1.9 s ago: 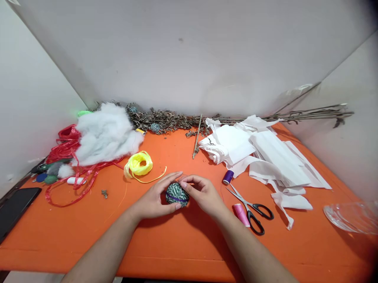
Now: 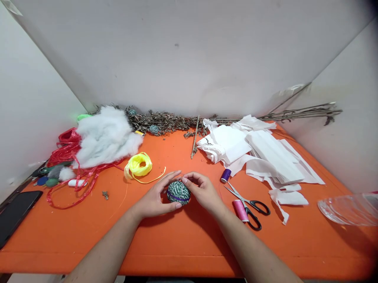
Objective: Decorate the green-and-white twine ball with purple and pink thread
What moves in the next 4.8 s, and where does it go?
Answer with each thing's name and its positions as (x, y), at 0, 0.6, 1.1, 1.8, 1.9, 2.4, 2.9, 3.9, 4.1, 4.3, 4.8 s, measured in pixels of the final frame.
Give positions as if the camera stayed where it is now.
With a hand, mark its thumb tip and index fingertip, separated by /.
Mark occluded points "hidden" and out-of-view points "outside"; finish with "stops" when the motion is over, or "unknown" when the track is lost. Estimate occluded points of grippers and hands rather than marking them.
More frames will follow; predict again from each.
pink thread spool: (240, 210) (240, 210) (238, 208) (238, 207) (238, 207) (238, 207) (238, 206) (237, 202) stops
left hand: (181, 205)/(181, 173) (180, 205)/(181, 176) (181, 202)/(182, 179) (182, 206)/(183, 180) (182, 207)/(183, 180) (182, 206)/(182, 178) (182, 207)/(183, 178) (182, 199)/(181, 181) stops

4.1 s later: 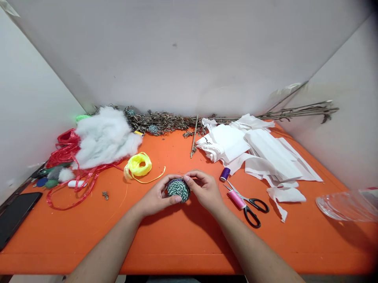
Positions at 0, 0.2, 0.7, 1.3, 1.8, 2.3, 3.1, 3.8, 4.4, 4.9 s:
green-and-white twine ball: (178, 190) (178, 190) (180, 192) (181, 193) (178, 193) (180, 191) (179, 193) (180, 197) stops
pink thread spool: (236, 200) (237, 200) (236, 198) (233, 195) (231, 192) (229, 191) (223, 186) (222, 183) (219, 181) (224, 186)
left hand: (181, 198)/(181, 179) (181, 199)/(181, 180) (181, 203)/(181, 181) (182, 207)/(183, 179) (182, 206)/(182, 179) (182, 208)/(183, 180) (182, 207)/(182, 180) (183, 212)/(184, 184) stops

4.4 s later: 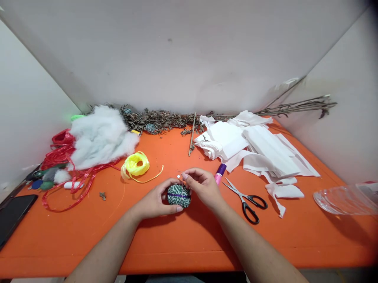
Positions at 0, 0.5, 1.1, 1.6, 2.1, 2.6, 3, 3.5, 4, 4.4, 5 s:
pink thread spool: (217, 179) (222, 184) (222, 184) (222, 184) (223, 185) (223, 183) (223, 183) (221, 181) (219, 180) (217, 178) (214, 175)
left hand: (182, 210)/(182, 185) (182, 212)/(183, 185) (182, 212)/(183, 185) (182, 213)/(184, 183) (182, 206)/(181, 180) (182, 208)/(181, 178) (182, 209)/(181, 180) (180, 208)/(182, 181) (182, 207)/(181, 176) (181, 208)/(181, 176) (181, 205)/(183, 181)

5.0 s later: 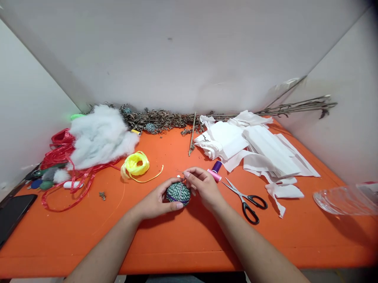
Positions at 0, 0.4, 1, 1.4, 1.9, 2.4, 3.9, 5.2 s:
left hand: (182, 205)/(183, 181) (181, 206)/(183, 181) (181, 204)/(183, 181) (182, 207)/(184, 180) (183, 211)/(185, 183) (182, 215)/(183, 183) (181, 215)/(180, 186) (182, 200)/(183, 185)

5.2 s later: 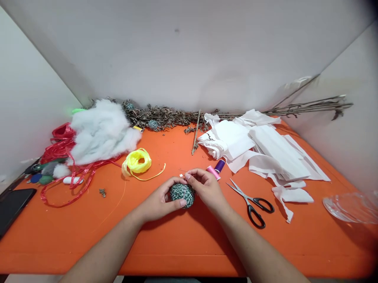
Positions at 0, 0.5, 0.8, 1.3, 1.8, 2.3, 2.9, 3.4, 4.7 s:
green-and-white twine ball: (182, 196) (182, 196) (182, 195) (182, 196) (183, 199) (184, 198) (185, 199) stops
left hand: (185, 201)/(186, 185) (184, 196)/(186, 182) (186, 198)/(185, 178) (185, 200)/(184, 181) (186, 210)/(188, 184) (187, 209)/(188, 184) (188, 214)/(189, 185) (188, 221)/(190, 187) (188, 221)/(189, 187)
right hand: (186, 175)/(185, 177) (186, 174)/(187, 176) (186, 174)/(188, 175) (186, 174)/(188, 175) (191, 171)/(191, 172) (194, 172)/(193, 172) (190, 172)/(190, 174) (189, 173)/(190, 175) (194, 168)/(195, 169)

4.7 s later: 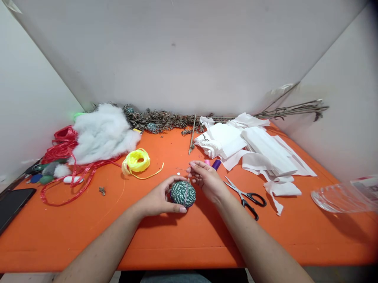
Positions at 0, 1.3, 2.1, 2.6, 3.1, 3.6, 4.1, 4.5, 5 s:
left hand: (185, 212)/(186, 182) (185, 208)/(187, 185) (184, 197)/(187, 183) (185, 196)/(187, 184) (185, 196)/(187, 184) (184, 204)/(187, 182) (185, 204)/(185, 185) (184, 208)/(185, 182) (185, 201)/(186, 182)

